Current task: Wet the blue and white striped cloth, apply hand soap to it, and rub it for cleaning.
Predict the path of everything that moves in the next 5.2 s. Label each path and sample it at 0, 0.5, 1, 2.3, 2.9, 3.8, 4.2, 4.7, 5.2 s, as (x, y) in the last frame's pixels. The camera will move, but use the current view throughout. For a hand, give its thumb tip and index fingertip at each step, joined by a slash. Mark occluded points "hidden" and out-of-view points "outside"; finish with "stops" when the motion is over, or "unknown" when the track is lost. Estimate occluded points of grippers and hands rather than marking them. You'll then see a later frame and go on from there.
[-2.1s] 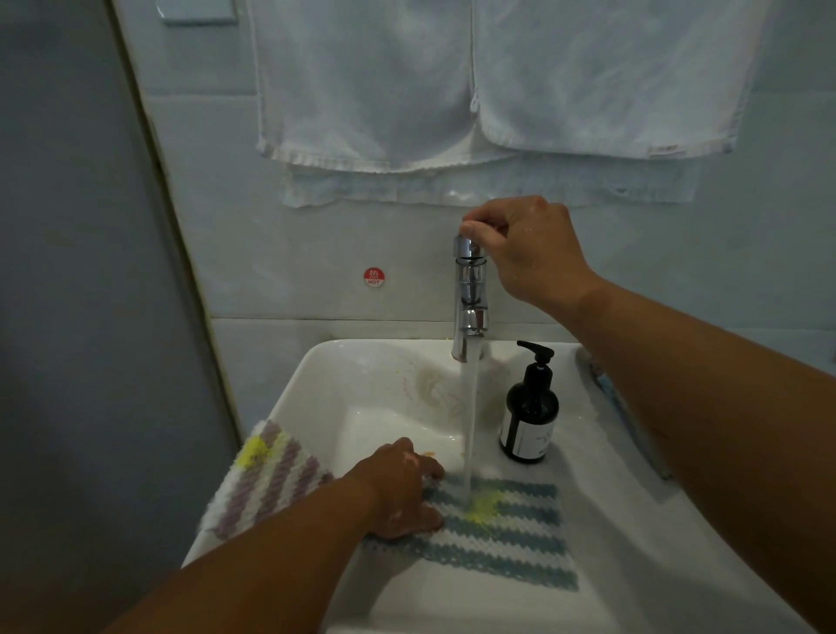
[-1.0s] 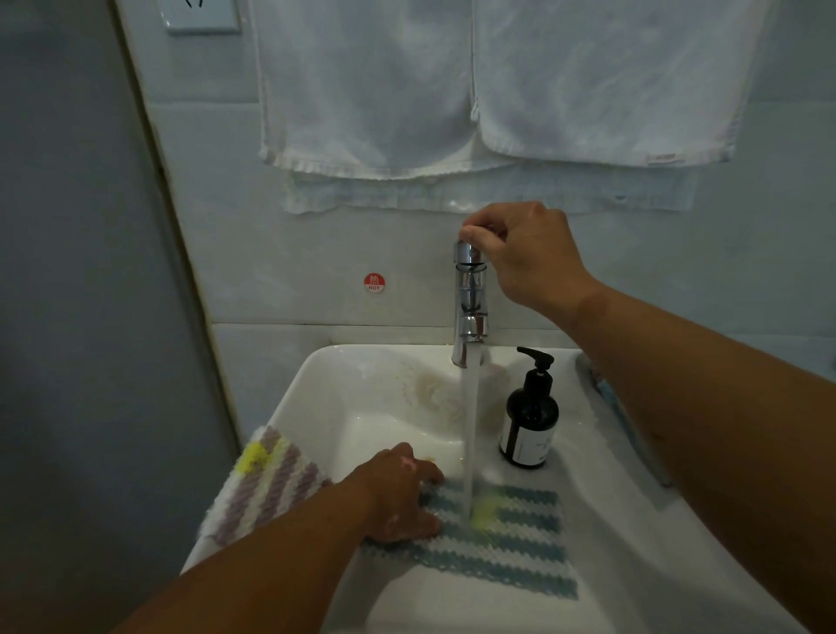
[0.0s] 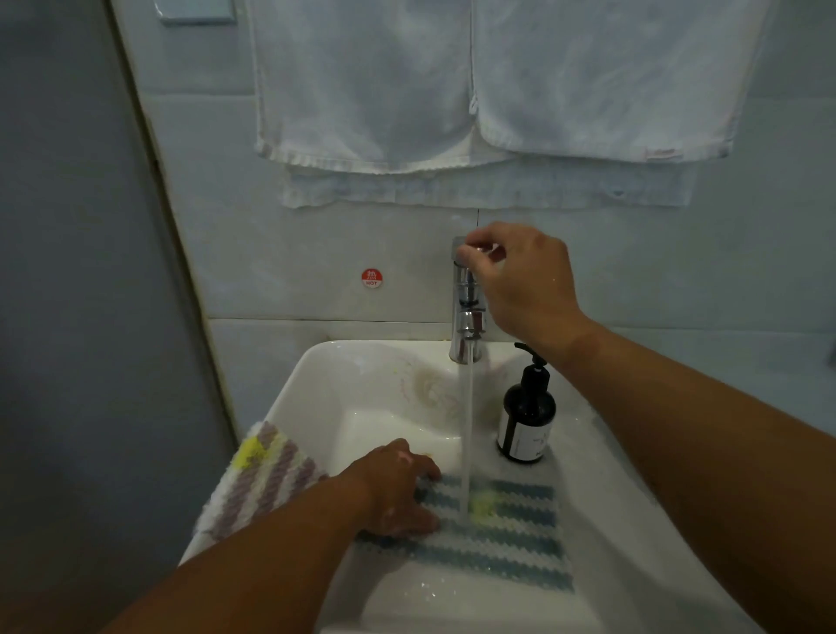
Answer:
blue and white striped cloth: (470, 528) (472, 527) (469, 528) (463, 531) (463, 531) (465, 533) (464, 531) (462, 534) (464, 456)
black hand soap pump bottle: (526, 417) (526, 417) (522, 420) (594, 522) (573, 522) (529, 416) (546, 407) stops
left hand: (440, 519)/(439, 466) (440, 521)/(441, 467) (440, 520)/(442, 470) (439, 521)/(440, 473) (439, 521)/(440, 473) (437, 523)/(437, 475) (425, 513)/(423, 473) (412, 525)/(413, 493) (438, 407)/(438, 417)
right hand: (464, 241)/(466, 238) (531, 365)/(567, 325) (499, 418)/(513, 384) (546, 532)/(484, 428) (535, 541)/(469, 442) (497, 423)/(526, 365) (527, 497)/(540, 450) (523, 538)/(540, 536) (489, 436)/(480, 421)

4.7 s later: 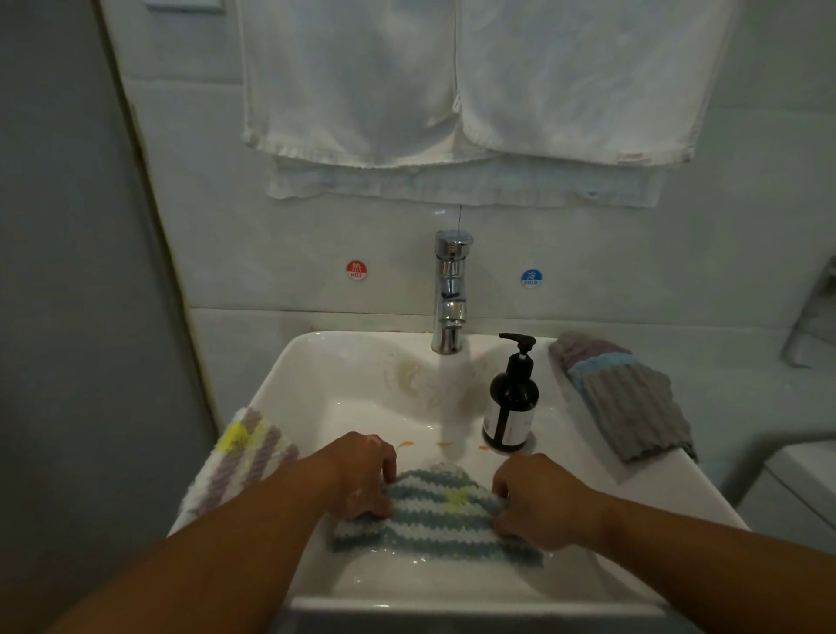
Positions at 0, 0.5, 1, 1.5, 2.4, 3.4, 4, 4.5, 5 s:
blue and white striped cloth: (440, 515) (443, 439) (453, 416) (476, 413) (443, 429) (470, 417) (465, 403) (464, 426) (458, 411)
left hand: (393, 507)/(394, 478) (419, 394)/(419, 403) (432, 356)/(443, 372) (456, 356)/(469, 376) (424, 368)/(435, 385) (463, 375)/(471, 397) (437, 372)/(442, 389) (450, 391)/(465, 413) (441, 366)/(453, 382)
right hand: (498, 517)/(514, 516) (467, 420)/(459, 406) (456, 352)/(447, 367) (459, 368)/(456, 388) (445, 393)/(440, 421) (470, 374)/(461, 398) (459, 380)/(453, 408) (469, 375)/(458, 402) (464, 394)/(458, 421)

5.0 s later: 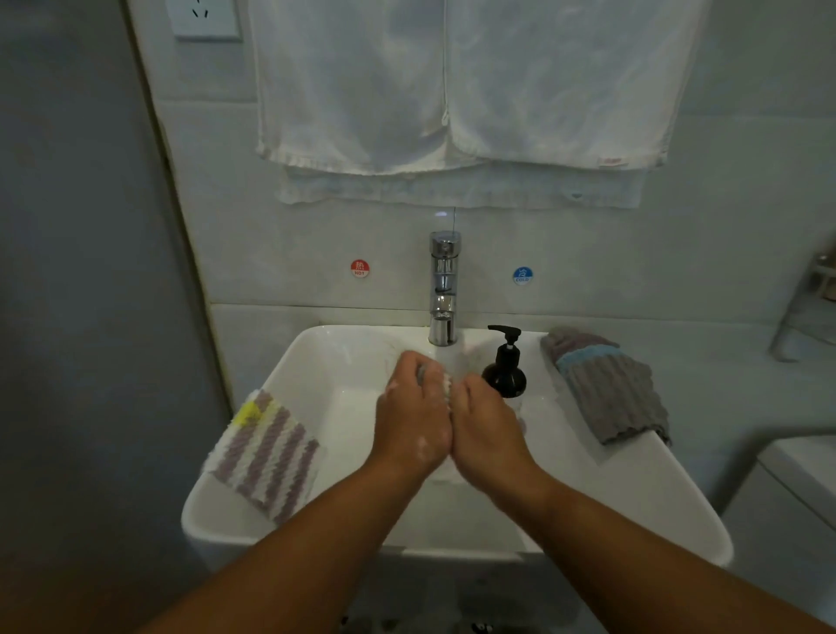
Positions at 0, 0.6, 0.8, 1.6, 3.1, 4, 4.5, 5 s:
blue and white striped cloth: (444, 392) (458, 401) (431, 396) (461, 398) (442, 396) (439, 403) (440, 412) (446, 418)
left hand: (428, 352)/(440, 366) (445, 368)/(455, 388) (425, 365)/(432, 376) (449, 362)/(459, 384) (422, 348)/(438, 367) (390, 382)/(386, 367) (380, 386)/(390, 383) (444, 389)/(442, 365)
right hand: (450, 378)/(444, 402) (464, 348)/(452, 372) (436, 379)/(429, 399) (459, 357)/(452, 381) (443, 375)/(434, 399) (494, 366)/(495, 373) (491, 382)/(487, 376) (439, 387)/(450, 372)

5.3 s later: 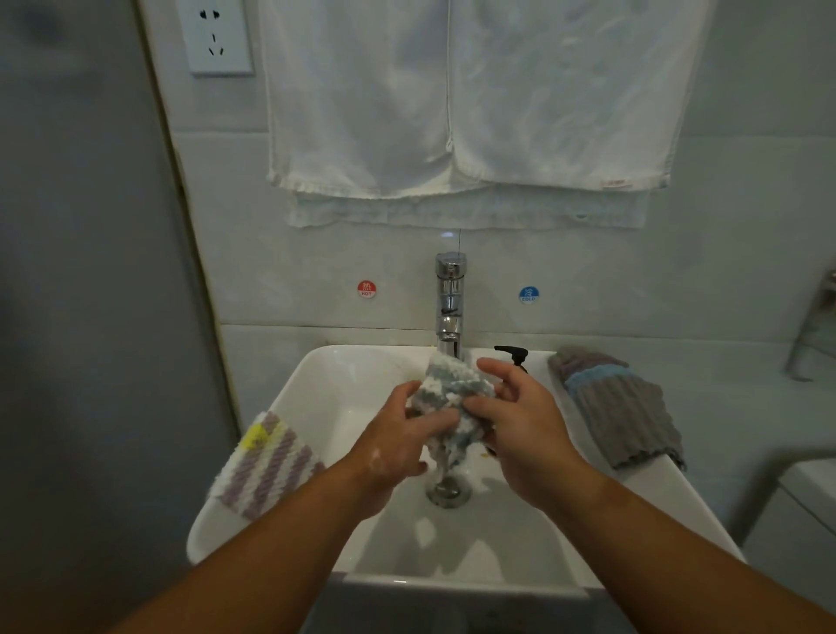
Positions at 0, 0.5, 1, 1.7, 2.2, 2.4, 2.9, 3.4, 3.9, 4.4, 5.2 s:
left hand: (458, 407)/(437, 381) (446, 384)/(434, 372) (443, 386)/(460, 400) (437, 379)/(454, 396) (441, 375)/(459, 391) (422, 370)/(437, 386) (450, 384)/(468, 404) (460, 387)/(471, 402) (433, 374)/(443, 385) (428, 374)/(435, 382) (435, 373)/(447, 385)
right hand: (466, 398)/(472, 366) (476, 366)/(471, 366) (472, 359)/(465, 382) (467, 365)/(455, 386) (475, 370)/(459, 404) (455, 386)/(443, 418) (476, 380)/(459, 415) (471, 378)/(458, 397) (448, 414)/(443, 432) (449, 394)/(443, 402) (458, 387)/(447, 394)

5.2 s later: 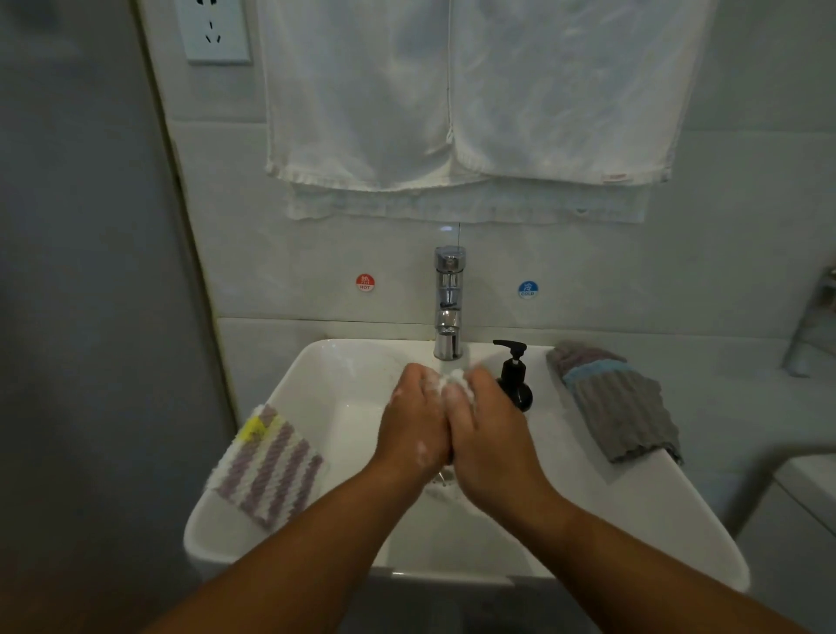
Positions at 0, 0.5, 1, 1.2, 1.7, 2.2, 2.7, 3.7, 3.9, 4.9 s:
blue and white striped cloth: (449, 390) (458, 389) (468, 399) (448, 401) (454, 395) (468, 399) (468, 405) (446, 406) (461, 416) (460, 412)
left hand: (434, 367)/(445, 379) (450, 374)/(464, 385) (454, 379)/(466, 392) (425, 363)/(436, 368) (430, 369)/(443, 382) (454, 380)/(468, 394) (451, 377)/(461, 397) (421, 370)/(436, 385) (448, 381)/(452, 388) (434, 384)/(444, 399)
right hand: (457, 381)/(445, 388) (469, 363)/(458, 374) (464, 384)/(456, 405) (452, 390)/(441, 399) (469, 369)/(455, 380) (474, 367)/(462, 388) (462, 396)/(452, 415) (458, 397)/(444, 407) (474, 369)/(466, 387) (490, 418)/(464, 402)

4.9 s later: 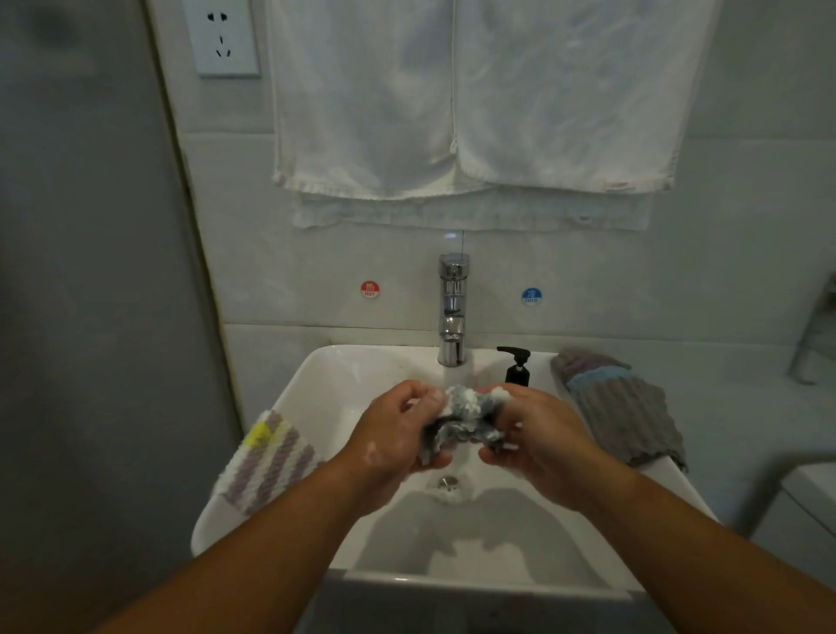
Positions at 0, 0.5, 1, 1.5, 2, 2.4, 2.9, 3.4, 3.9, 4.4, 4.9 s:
left hand: (439, 390)/(448, 405) (436, 395)/(445, 393) (467, 399)/(470, 390) (436, 386)/(447, 392) (443, 404)/(452, 405) (454, 396)/(459, 399) (454, 405)/(462, 404) (434, 383)/(445, 386) (431, 385)/(437, 388) (447, 387)/(443, 378) (461, 397)/(465, 400)
right hand: (494, 424)/(469, 408) (470, 400)/(466, 388) (472, 376)/(467, 396) (455, 418)/(447, 434) (458, 395)/(454, 408) (471, 383)/(468, 391) (470, 418)/(463, 423) (454, 422)/(444, 427) (450, 425)/(439, 413) (463, 407)/(455, 399) (476, 389)/(472, 387)

